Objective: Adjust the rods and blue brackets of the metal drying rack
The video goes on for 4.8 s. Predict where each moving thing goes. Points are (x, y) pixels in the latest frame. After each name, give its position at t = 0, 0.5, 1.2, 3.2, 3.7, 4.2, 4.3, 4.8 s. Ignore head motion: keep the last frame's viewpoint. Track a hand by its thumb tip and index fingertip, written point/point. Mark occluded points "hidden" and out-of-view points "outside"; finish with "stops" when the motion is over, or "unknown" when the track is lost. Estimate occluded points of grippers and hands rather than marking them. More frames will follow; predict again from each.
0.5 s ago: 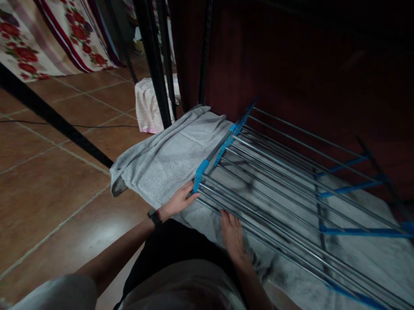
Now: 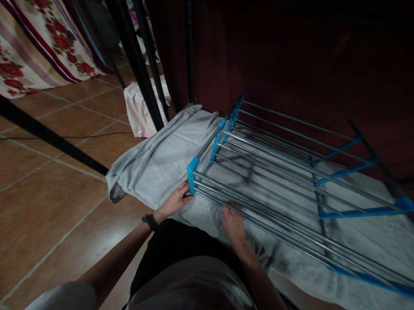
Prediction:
metal drying rack with blue brackets: (304, 191) (303, 191) (306, 192) (247, 153) stops
left hand: (193, 196)/(194, 193) (193, 194)/(195, 193) (192, 193)/(194, 189) (206, 201)/(210, 201) unknown
right hand: (227, 212)/(220, 207) (225, 212)/(219, 204) (224, 207)/(216, 200) (249, 226)/(250, 219) (249, 225)/(250, 219) (251, 223)/(251, 219) (251, 224)/(251, 219) (251, 227)/(251, 219)

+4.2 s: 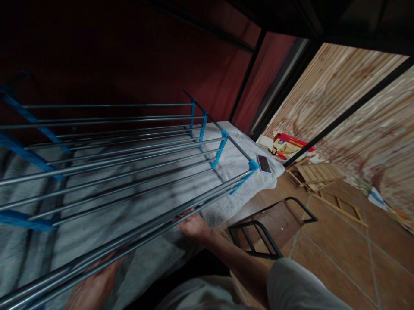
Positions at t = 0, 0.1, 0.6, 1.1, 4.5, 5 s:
metal drying rack with blue brackets: (115, 174) (114, 174) (116, 174) (120, 173) (137, 172) (144, 171)
left hand: (109, 271)/(123, 261) (107, 272)/(121, 263) (108, 275)/(125, 265) (122, 267)/(136, 255) unknown
right hand: (177, 229)/(175, 226) (177, 231)/(174, 226) (179, 233)/(175, 226) (206, 217)/(201, 217) (215, 176)/(214, 172) (216, 176)/(211, 167)

